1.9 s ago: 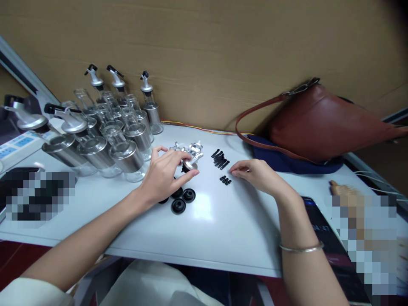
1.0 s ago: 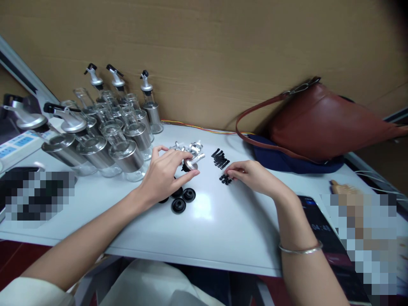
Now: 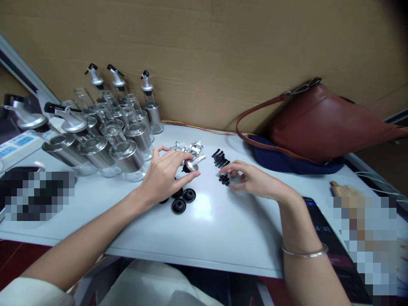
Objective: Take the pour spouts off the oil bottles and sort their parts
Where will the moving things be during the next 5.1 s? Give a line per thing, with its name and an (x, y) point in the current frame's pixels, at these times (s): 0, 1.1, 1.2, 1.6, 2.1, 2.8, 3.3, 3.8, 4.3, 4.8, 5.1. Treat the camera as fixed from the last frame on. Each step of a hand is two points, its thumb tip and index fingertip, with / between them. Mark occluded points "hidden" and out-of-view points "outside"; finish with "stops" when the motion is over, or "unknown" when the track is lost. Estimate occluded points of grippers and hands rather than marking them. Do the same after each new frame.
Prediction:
silver spout body: (193, 163) (193, 163) (193, 164) (197, 169) (201, 175) (207, 179) (203, 174) (200, 168) (207, 169) (201, 179) (201, 174)
black ribbed stopper: (186, 168) (187, 168) (187, 169) (189, 171) (192, 175) (200, 181) (196, 173) (192, 167) (199, 169) (196, 179) (194, 175)
left hand: (196, 171)/(192, 161) (196, 171)/(192, 162) (197, 171)/(192, 161) (199, 178)/(196, 165) (203, 186)/(198, 170) (201, 186)/(202, 180) (197, 175)/(196, 168) (194, 169)/(187, 167) (194, 172)/(199, 163) (191, 176)/(189, 182) (191, 170)/(186, 178)
right hand: (234, 186)/(219, 176) (220, 187)/(220, 178) (221, 184)/(220, 179) (220, 170)/(223, 170) (201, 178)/(200, 179) (207, 171)/(221, 192) (204, 172)/(205, 187) (202, 171)/(198, 176) (208, 171)/(210, 188) (202, 178)/(211, 197) (202, 176)/(214, 193)

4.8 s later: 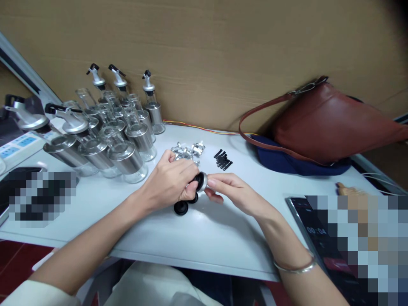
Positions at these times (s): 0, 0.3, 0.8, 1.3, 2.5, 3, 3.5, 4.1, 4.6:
silver spout body: (205, 181) (204, 176) (223, 153) (199, 153) stops
black ribbed stopper: (199, 181) (198, 177) (167, 151) (190, 170) (182, 182) stops
left hand: (194, 177)/(191, 183) (194, 172)/(189, 180) (167, 140)/(162, 165) (188, 172)/(191, 167) (185, 182)/(189, 188) (181, 172)/(190, 176) (185, 175)/(188, 182) (160, 226)/(186, 181) (162, 214)/(192, 179)
right hand: (205, 180)/(215, 199) (206, 178)/(218, 195) (228, 156)/(224, 159) (206, 156)/(203, 157) (198, 176)/(189, 178) (200, 173)/(189, 169) (195, 199)/(187, 185) (197, 215)/(203, 202) (192, 214)/(186, 184)

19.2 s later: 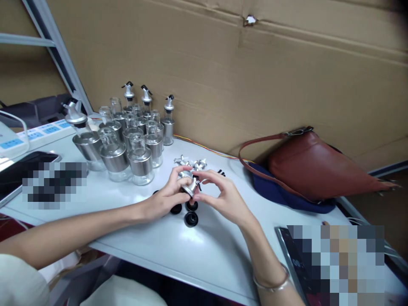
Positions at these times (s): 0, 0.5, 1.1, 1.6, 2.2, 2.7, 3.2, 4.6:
silver pour spout with black stopper: (189, 185) (184, 198) (185, 198) (190, 199) (196, 202) (200, 200) (198, 201) (194, 191)
black spout lever: (198, 184) hidden hidden (232, 186) (226, 189) (227, 189) (229, 189) hidden
small black spout cap: hidden hidden (196, 182) (195, 183) (207, 194) (214, 194) (210, 198) (224, 184)
left hand: (190, 194)/(192, 171) (199, 202)/(190, 198) (191, 208)/(191, 195) (188, 207)/(199, 198) (193, 209)/(200, 204) (194, 204)/(208, 199) (192, 204)/(209, 198) (189, 194)/(197, 193)
right hand: (192, 192)/(191, 176) (197, 194)/(192, 201) (236, 165)/(230, 172) (236, 180)/(232, 187) (232, 191)/(229, 188) (236, 190)/(233, 191) (236, 189)/(235, 192) (225, 173)/(234, 195)

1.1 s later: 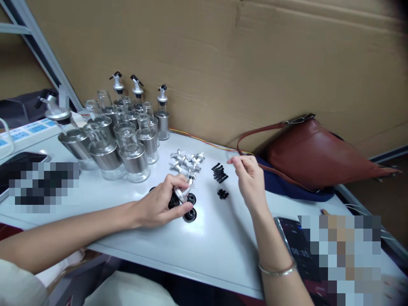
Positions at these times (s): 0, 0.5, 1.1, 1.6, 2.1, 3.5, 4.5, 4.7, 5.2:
silver pour spout with black stopper: (181, 195) (186, 196) (193, 199) (197, 197) (195, 197) (191, 187) (191, 190) stops
small black spout cap: (192, 178) (192, 179) (204, 189) (212, 189) (207, 193) (222, 178) (226, 194) (225, 195) hidden
left hand: (188, 205)/(188, 192) (185, 203)/(195, 194) (190, 206)/(197, 200) (191, 201)/(205, 195) (189, 201)/(207, 194) (185, 191)/(193, 189) (189, 197)/(191, 192) stops
right hand: (234, 158)/(228, 166) (234, 173)/(230, 180) (231, 184)/(228, 182) (235, 183)/(231, 184) (235, 182)/(234, 186) (222, 168)/(232, 190) (233, 201)/(228, 199) (230, 203)/(223, 189) (227, 206)/(220, 201)

